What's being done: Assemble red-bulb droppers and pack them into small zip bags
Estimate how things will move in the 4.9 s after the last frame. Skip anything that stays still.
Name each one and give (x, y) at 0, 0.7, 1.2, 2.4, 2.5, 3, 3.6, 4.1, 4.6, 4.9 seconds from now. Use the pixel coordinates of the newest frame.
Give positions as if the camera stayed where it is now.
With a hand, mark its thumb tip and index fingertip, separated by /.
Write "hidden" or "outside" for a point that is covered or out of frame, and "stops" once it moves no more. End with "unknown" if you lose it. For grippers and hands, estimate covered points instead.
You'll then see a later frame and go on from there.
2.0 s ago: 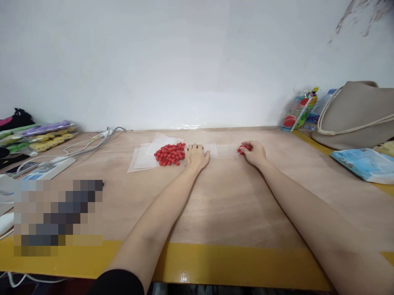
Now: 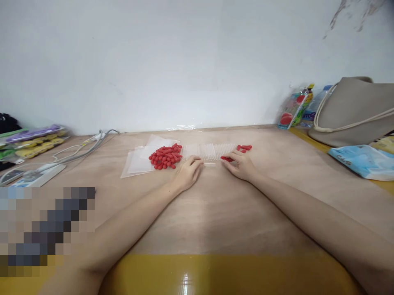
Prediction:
red rubber bulb: (226, 158) (219, 165) (220, 166) (218, 169) (218, 168) (220, 163) (230, 134) (221, 143) stops
clear glass dropper tube: (207, 164) (208, 165) (208, 166) (207, 169) (207, 169) (208, 166) (229, 147) (222, 151) stops
left hand: (199, 166)/(205, 163) (199, 168)/(206, 167) (199, 170)/(208, 166) (202, 171)/(204, 169) (203, 171)/(205, 170) (205, 170)/(207, 168) (206, 173)/(208, 170) (205, 173)/(208, 170) (209, 149)/(202, 149) (208, 149)/(200, 147)
right hand: (224, 161)/(221, 160) (218, 169)/(214, 168) (217, 169)/(216, 170) (215, 172)/(214, 172) (215, 172)/(214, 172) (215, 168)/(213, 164) (227, 137)/(228, 136) (230, 138)/(233, 138) (243, 146)/(241, 148) (242, 146)/(241, 147)

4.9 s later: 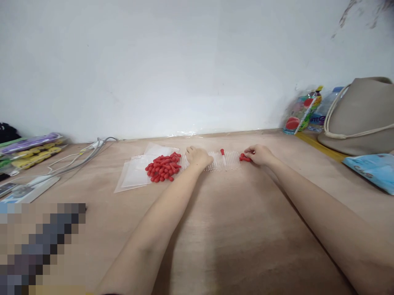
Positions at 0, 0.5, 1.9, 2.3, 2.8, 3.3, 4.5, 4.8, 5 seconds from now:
red rubber bulb: (249, 152) (249, 143) (222, 180) (222, 182) (224, 177) (224, 182) (235, 142) (227, 146) (225, 152)
clear glass dropper tube: hidden (205, 153) (210, 181) (211, 182) (211, 179) (211, 183) (233, 160) (226, 160) (226, 162)
left hand: (208, 158)/(201, 156) (202, 159)/(199, 160) (207, 183)/(209, 181) (205, 184)/(211, 183) (205, 183)/(209, 179) (203, 184)/(206, 182) stops
right hand: (246, 155)/(244, 155) (245, 145)/(241, 143) (220, 182)/(217, 184) (220, 185)/(218, 186) (221, 181)/(219, 179) (221, 185)/(220, 185) (230, 141)/(231, 142) (222, 148)/(225, 149) (227, 147)/(229, 147)

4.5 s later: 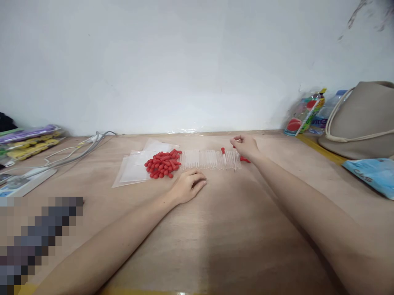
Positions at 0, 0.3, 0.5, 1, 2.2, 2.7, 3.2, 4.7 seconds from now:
red rubber bulb: (237, 141) (228, 145) (227, 150) stops
clear glass dropper tube: (235, 158) (227, 158) stops
red rubber bulb: hidden hidden hidden (251, 156) (254, 145) (223, 173) (221, 178) (221, 177)
clear glass dropper tube: hidden hidden hidden hidden (211, 156) (207, 179) stops
left hand: (206, 182)/(208, 181) (205, 182)/(208, 181) (205, 182)/(208, 182) (210, 159)/(205, 159) (208, 160)/(204, 162) (207, 182)/(204, 179) (206, 179)/(204, 180) (207, 181)/(207, 182)
right hand: (231, 140)/(232, 141) (223, 146)/(226, 148) (228, 145)/(230, 146) (246, 156)/(246, 158) (248, 144)/(246, 143) (222, 176)/(217, 174) (221, 180)/(215, 179) (219, 180)/(217, 179)

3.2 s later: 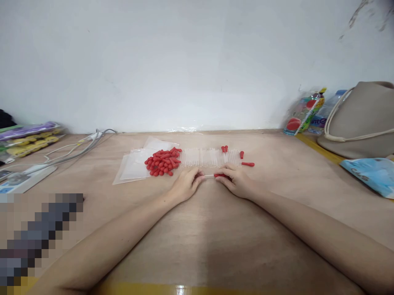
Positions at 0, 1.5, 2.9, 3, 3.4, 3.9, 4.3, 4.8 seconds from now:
red rubber bulb: (219, 175) (219, 175) (219, 170) (221, 164) (248, 141) (241, 149) stops
clear glass dropper tube: (207, 176) (208, 177) (208, 174) (213, 172) (252, 156) (249, 158) hidden hidden
left hand: (204, 176)/(203, 178) (206, 179)/(206, 179) (207, 179)/(209, 175) (209, 182)/(211, 174) (208, 182)/(209, 176) stops
right hand: (219, 177)/(213, 177) (217, 178)/(216, 177) (213, 174)/(212, 169) (216, 165)/(217, 156) (246, 142)/(245, 141) (244, 149)/(248, 147) (243, 157)/(242, 154) (242, 151)/(245, 149)

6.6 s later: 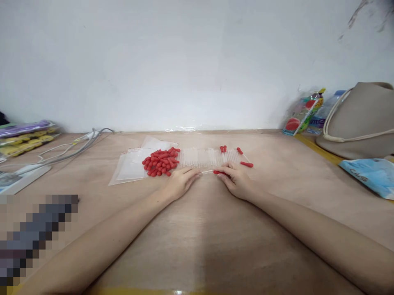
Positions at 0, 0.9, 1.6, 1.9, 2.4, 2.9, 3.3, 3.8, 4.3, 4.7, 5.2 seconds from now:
red rubber bulb: (219, 172) (220, 177) (219, 176) (219, 179) (223, 170) (247, 131) (240, 142) (239, 147) stops
clear glass dropper tube: (206, 172) (209, 177) (207, 176) (207, 179) (211, 175) (245, 148) (241, 156) stops
left hand: (198, 176)/(202, 173) (200, 180)/(207, 178) (203, 179)/(203, 178) (204, 181)/(205, 180) (206, 182)/(208, 177) (205, 181)/(209, 178) (205, 181)/(207, 182) (205, 181)/(206, 183) unknown
right hand: (221, 175)/(213, 172) (218, 180)/(214, 181) (218, 178)/(214, 179) (216, 182)/(215, 182) (216, 176)/(216, 168) (239, 132)/(246, 132) (234, 144)/(238, 144) (244, 157)/(244, 151) (243, 158)/(241, 152) stops

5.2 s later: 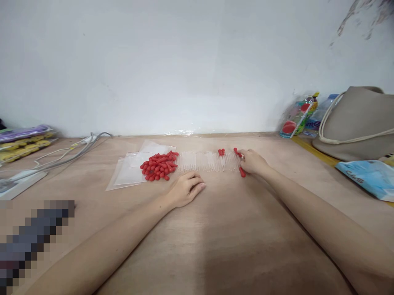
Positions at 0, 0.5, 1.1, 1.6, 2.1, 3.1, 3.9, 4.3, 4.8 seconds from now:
red rubber bulb: (242, 172) (242, 172) (239, 164) (224, 178) (221, 180) (224, 186) (226, 185) (226, 188) (225, 181)
clear glass dropper tube: hidden hidden hidden hidden (202, 177) (208, 185) (209, 183) (208, 186) (208, 181)
left hand: (204, 185)/(206, 186) (202, 183)/(203, 180) (209, 158)/(204, 157) (208, 157)/(201, 155) (196, 182)/(197, 181) (197, 186)/(207, 186) (201, 185)/(203, 184) stops
right hand: (241, 161)/(237, 153) (241, 158)/(244, 161) (237, 166)/(243, 172) (223, 179)/(226, 179) (218, 182)/(215, 181) (219, 186)/(215, 187) (220, 186)/(217, 186) (217, 189)/(217, 189) (217, 185)/(214, 181)

